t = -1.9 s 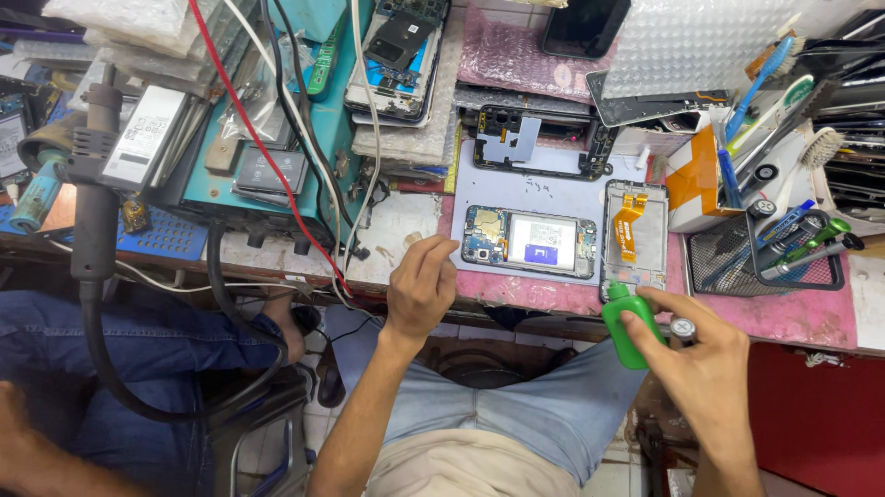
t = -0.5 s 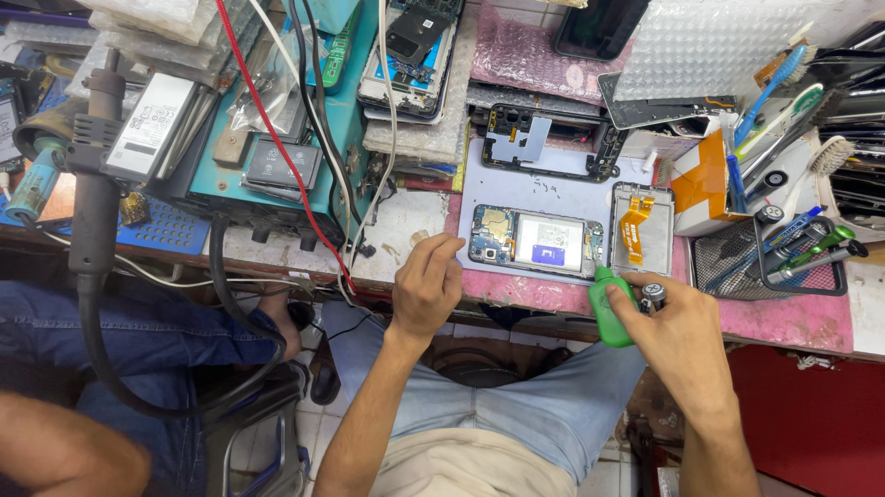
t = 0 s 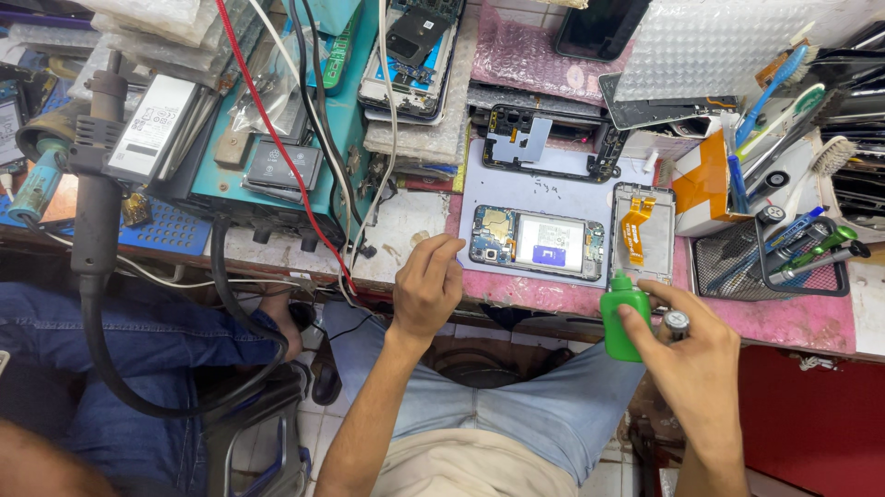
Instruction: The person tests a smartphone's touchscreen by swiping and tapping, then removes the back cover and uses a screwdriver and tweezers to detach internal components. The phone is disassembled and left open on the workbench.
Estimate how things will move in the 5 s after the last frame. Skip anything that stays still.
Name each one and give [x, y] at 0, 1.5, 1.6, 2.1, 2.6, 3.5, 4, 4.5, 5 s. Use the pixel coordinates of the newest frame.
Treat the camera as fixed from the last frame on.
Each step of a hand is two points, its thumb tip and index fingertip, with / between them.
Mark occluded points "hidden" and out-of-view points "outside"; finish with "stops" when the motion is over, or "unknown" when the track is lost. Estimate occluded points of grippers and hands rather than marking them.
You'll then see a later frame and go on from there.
green plastic squeeze bottle: [625, 320] [884, 305] stops
grey precision screwdriver: [673, 324] [833, 361] [793, 343] [737, 326] [824, 341] [821, 320] stops
metal tweezers: [690, 269] [690, 269] [690, 269] [690, 269] [690, 269] [724, 293] [752, 303] [719, 329] [656, 280]
left hand: [448, 258]/[458, 238] [449, 259]/[460, 241] [448, 260]/[460, 242] [461, 276]/[466, 271] [460, 276]/[468, 271] [458, 275]/[467, 269] [470, 272]/[481, 261] [594, 282]/[593, 217] [594, 287]/[590, 214]
right hand: [626, 310]/[646, 280] [797, 352]/[844, 322] [776, 340]/[814, 307] [727, 330]/[748, 319] [806, 338]/[817, 344] [705, 321]/[714, 313] [704, 342]/[710, 320] [645, 326]/[665, 320] [621, 278]/[630, 268]

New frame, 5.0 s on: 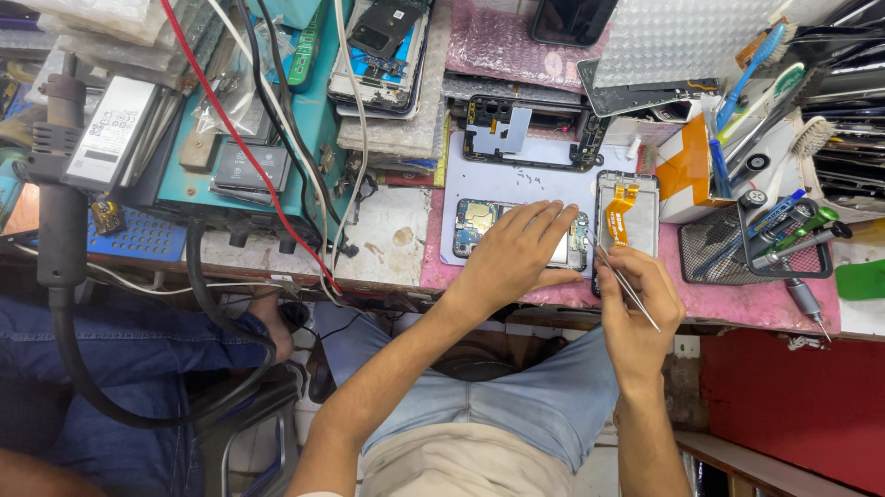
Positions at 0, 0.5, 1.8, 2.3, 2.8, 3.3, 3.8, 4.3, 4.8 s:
metal tweezers: [624, 283] [612, 282] [600, 289] [612, 299] [614, 304] [606, 309] [597, 300] stops
small green charging circuit board: [579, 236] [579, 236] [579, 236] [579, 236] [579, 236] [580, 234] [581, 229] [578, 216] [579, 218]
left hand: [578, 280]/[571, 206] [576, 278]/[569, 207] [572, 275]/[573, 224] [574, 277]/[580, 222] [575, 276]/[569, 228] [577, 277]/[566, 232] [573, 275]/[565, 232] [570, 273]/[565, 233] [480, 254]/[467, 220]
right hand: [605, 269]/[613, 259] [596, 271]/[605, 256] [587, 282]/[576, 262] [601, 292]/[598, 277] [598, 292]/[603, 277] [599, 296]/[596, 278] [594, 289]/[587, 272] stops

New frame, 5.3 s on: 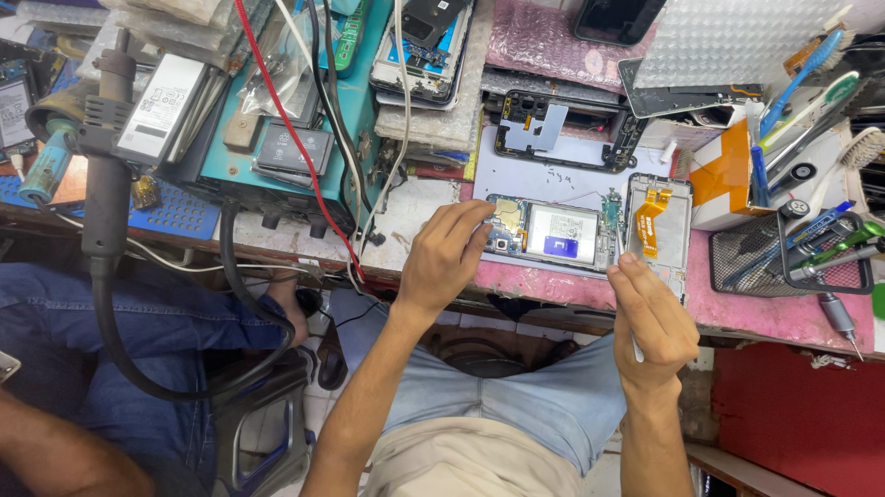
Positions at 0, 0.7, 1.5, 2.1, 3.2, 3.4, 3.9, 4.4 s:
metal tweezers: [629, 297] [623, 291] [635, 296] [636, 301] [696, 360] [692, 378] [706, 393] [696, 389]
blue motherboard with gold shield: [506, 222] [506, 222] [503, 222] [506, 220] [645, 215] [657, 214] [649, 209] [649, 209]
small green charging circuit board: [611, 211] [604, 194] [616, 210] [625, 218] [686, 279] stops
left hand: [489, 229]/[488, 207] [517, 263]/[501, 193] [517, 262]/[518, 178] [511, 240]/[512, 180] [648, 196]/[662, 164] [662, 196]/[679, 167] [523, 249]/[524, 185] [510, 269]/[502, 185]
right hand: [621, 276]/[615, 264] [618, 264]/[611, 252] [631, 276]/[625, 273] [631, 282]/[627, 281] [689, 345]/[692, 340] [685, 360]/[687, 358] [690, 375]/[705, 375] [683, 372]/[697, 368]

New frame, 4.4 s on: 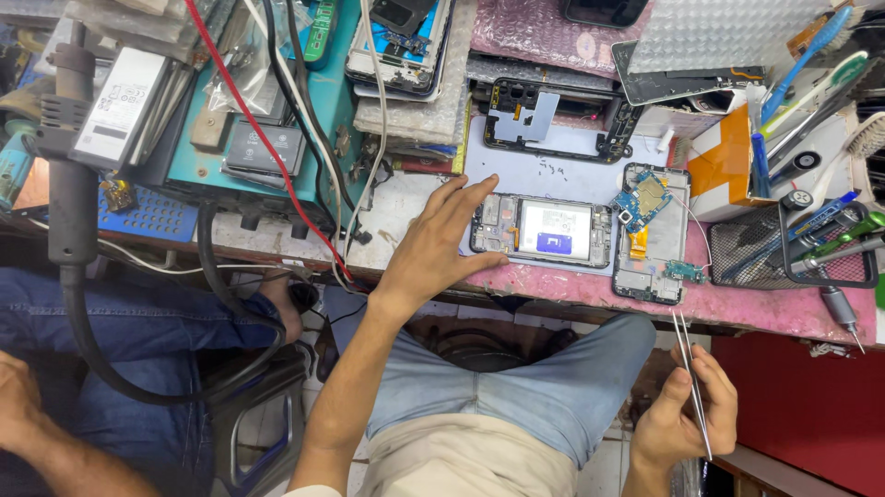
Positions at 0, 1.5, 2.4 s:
metal tweezers: [693, 384] [762, 311] [705, 259]
opened smartphone chassis with white battery: [541, 229] [456, 270] [454, 329]
left hand: [502, 265]/[491, 179] [428, 301]/[364, 215] [406, 339]/[382, 263]
right hand: [680, 367]/[695, 361] [731, 315]/[759, 306] [635, 308]/[660, 279]

